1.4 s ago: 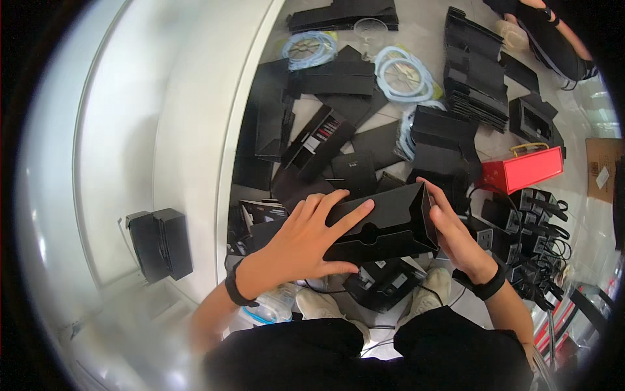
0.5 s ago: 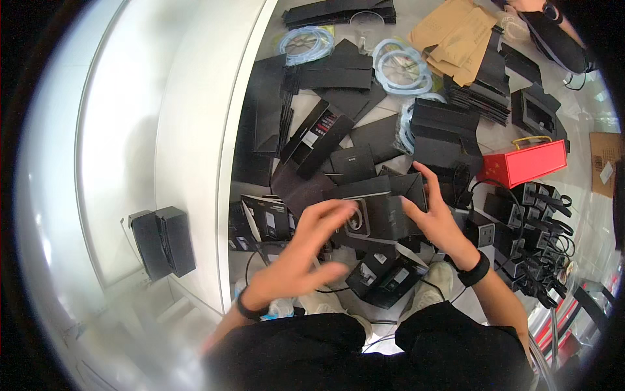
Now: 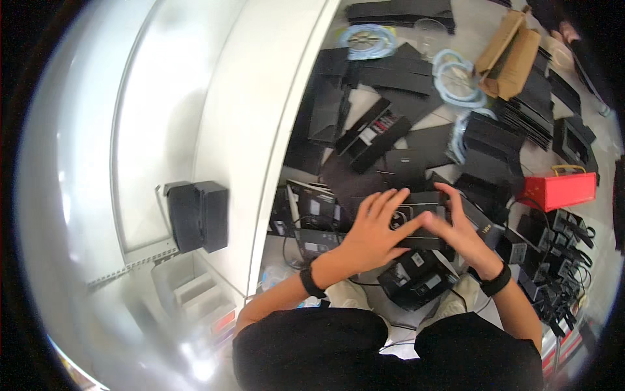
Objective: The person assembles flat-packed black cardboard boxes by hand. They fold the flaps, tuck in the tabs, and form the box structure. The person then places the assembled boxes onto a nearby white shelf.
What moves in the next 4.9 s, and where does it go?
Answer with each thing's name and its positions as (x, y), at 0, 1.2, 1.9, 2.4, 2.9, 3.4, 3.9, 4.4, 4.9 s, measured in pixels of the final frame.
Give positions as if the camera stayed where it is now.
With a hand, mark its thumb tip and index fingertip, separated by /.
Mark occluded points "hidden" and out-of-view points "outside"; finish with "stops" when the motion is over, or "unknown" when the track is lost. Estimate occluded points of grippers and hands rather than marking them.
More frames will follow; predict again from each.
assembled black cardboard box: (412, 219) (187, 184) (157, 226) (169, 221) (165, 225) stops
black printed product sleeve: (474, 221) (474, 221) (474, 221) (474, 221) (474, 221) (423, 219) (423, 225) (427, 231) (429, 231)
left hand: (404, 249)/(429, 215) (213, 235)/(173, 216) (185, 252)/(148, 241) (188, 254)/(152, 244) (148, 292)/(131, 283) (389, 233)/(402, 197) (401, 240)/(419, 193) (339, 130)/(303, 112) (340, 140)/(302, 110)
right hand: (427, 217)/(435, 188) (166, 165)/(199, 128) (159, 171)/(185, 162) (255, 39)/(264, 38) (571, 148)/(548, 132) (456, 253)/(476, 215) (451, 256)/(460, 210) (439, 257)/(459, 215) (448, 250)/(457, 222)

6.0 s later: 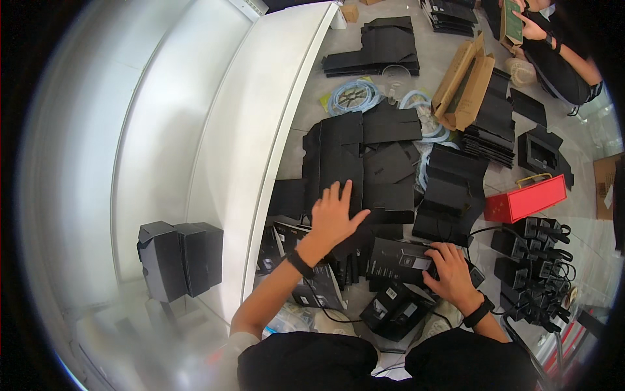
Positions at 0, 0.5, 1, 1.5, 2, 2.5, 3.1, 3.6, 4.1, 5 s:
flat black box blank with logo flap: (344, 164) (338, 165) (343, 173) (291, 157) (323, 176) (322, 183) (311, 176) (325, 193) (337, 237) (391, 218)
black printed product sleeve: (403, 261) (404, 262) (405, 264) (416, 266) stops
left hand: (359, 208)/(345, 181) (320, 191)/(297, 176) (321, 189)/(315, 179) (330, 237)/(327, 210) (346, 239)/(351, 217) (335, 230)/(343, 211) (293, 214)/(316, 197) (277, 207)/(283, 215) (245, 216)/(284, 204) (327, 261)/(314, 254)
right hand: (427, 274)/(430, 255) (429, 273)/(430, 255) (435, 262)/(438, 248) (419, 270)/(423, 229) (429, 223)/(429, 208) (449, 222)/(452, 219) (440, 240)/(444, 232) (451, 221)/(451, 209) (500, 201)/(499, 187) (510, 248)/(512, 235)

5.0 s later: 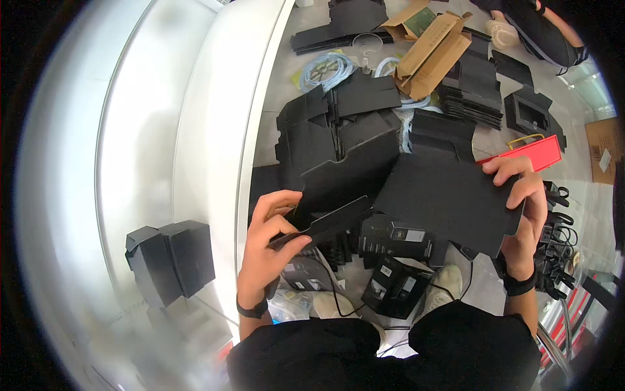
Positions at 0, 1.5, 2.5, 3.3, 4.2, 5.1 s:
flat black box blank with logo flap: (366, 191) (399, 155) (360, 144) (383, 151) (390, 174) (399, 170)
left hand: (312, 243)/(297, 238) (355, 223)/(333, 110) (297, 155)/(316, 145) (360, 203)/(365, 184) (342, 196)/(355, 189) (391, 237)/(375, 156)
right hand: (508, 214)/(509, 199) (451, 140)/(450, 130) (482, 162)/(480, 138) (431, 138)/(401, 142) (430, 172)/(423, 147) (417, 196)/(424, 157)

